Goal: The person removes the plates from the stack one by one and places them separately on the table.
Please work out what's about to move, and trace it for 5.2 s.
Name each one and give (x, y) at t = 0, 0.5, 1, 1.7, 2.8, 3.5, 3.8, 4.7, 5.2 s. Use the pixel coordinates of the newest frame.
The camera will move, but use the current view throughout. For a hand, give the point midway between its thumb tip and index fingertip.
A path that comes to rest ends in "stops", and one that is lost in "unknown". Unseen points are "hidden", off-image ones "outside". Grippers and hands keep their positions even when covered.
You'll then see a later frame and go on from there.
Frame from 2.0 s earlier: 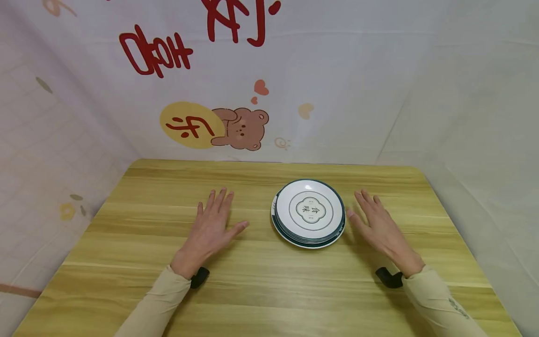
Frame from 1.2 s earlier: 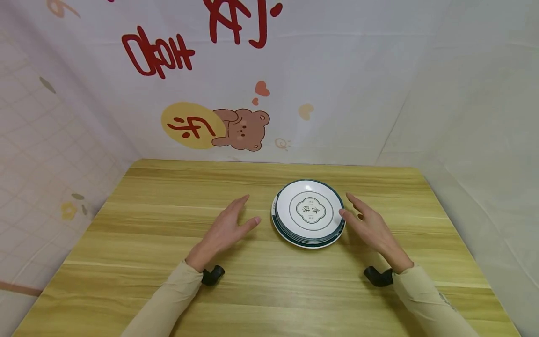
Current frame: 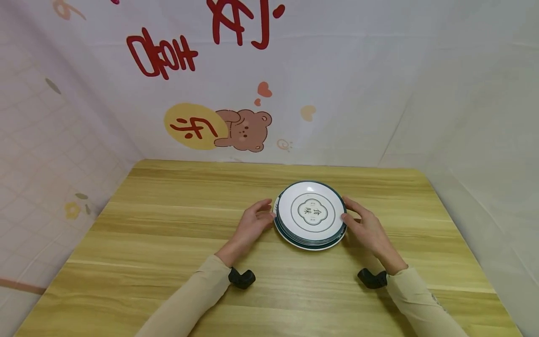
white plate with green flower emblem: (312, 211) (312, 211) (307, 212) (300, 211) (274, 201) (246, 197) (239, 199) (232, 203) (235, 206)
left hand: (273, 209) (278, 210) (278, 210) (273, 209) (241, 204) (214, 203) (207, 205) (200, 209) (203, 210)

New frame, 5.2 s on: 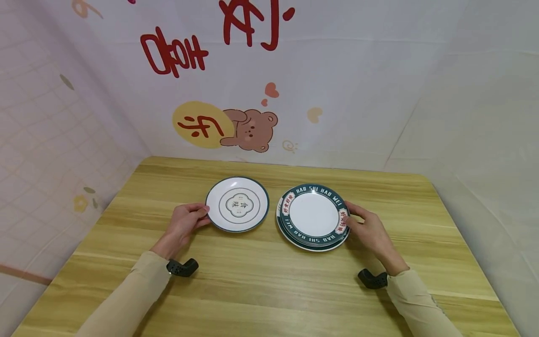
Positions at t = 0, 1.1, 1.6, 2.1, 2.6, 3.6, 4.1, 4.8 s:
left hand: (207, 208) (210, 203) (210, 205) (204, 201) (226, 205) (271, 218) (280, 217) (279, 217)

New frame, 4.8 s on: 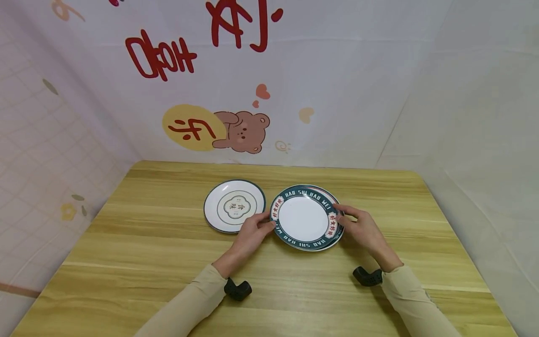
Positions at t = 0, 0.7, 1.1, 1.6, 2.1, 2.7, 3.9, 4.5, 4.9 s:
white plate with wide teal lettered rim: (304, 217) (300, 219) (297, 217) (291, 215) (278, 216) (260, 216) (231, 211) (216, 208) (206, 207)
left hand: (274, 218) (270, 221) (267, 220) (260, 220) (246, 221) (225, 220) (196, 216) (178, 213) (169, 212)

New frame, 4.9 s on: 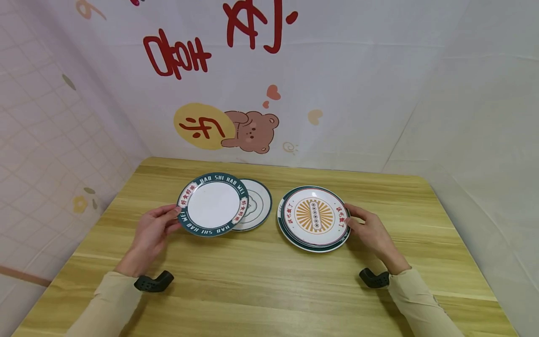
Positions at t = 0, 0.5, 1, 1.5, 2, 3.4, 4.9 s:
white plate with wide teal lettered rim: (213, 204) (199, 202) (187, 199) (178, 197) stops
left hand: (178, 207) (163, 206) (153, 206) (146, 206) (144, 208) (139, 210) (247, 229)

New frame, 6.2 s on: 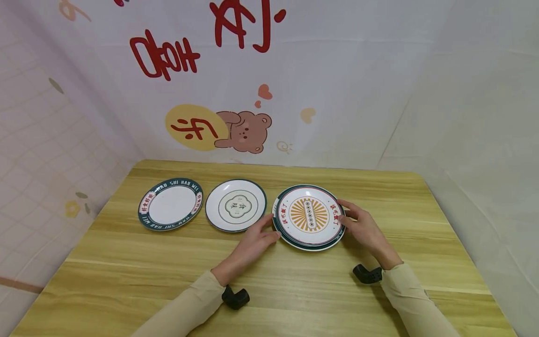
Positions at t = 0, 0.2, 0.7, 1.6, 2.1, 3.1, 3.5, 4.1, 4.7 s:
orange sunburst plate with thin purple rim: (309, 214) (309, 214) (308, 216) (306, 219) (304, 221) (289, 228) (280, 230) (261, 234) (239, 240)
left hand: (277, 224) (279, 223) (278, 222) (276, 223) (277, 225) (257, 228) (245, 228) (223, 232) (201, 239)

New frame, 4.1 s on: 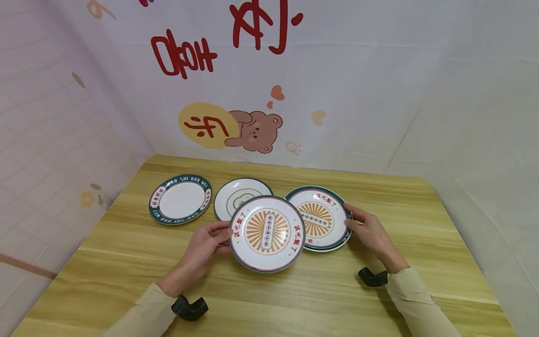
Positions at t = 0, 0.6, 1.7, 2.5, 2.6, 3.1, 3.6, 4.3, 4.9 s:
orange sunburst plate with thin purple rim: (268, 232) (246, 237) (203, 252) (174, 261) (171, 262) (158, 264) stops
left hand: (232, 228) (209, 234) (169, 249) (140, 259) (137, 259) (124, 260) (119, 260) (118, 240) (164, 223)

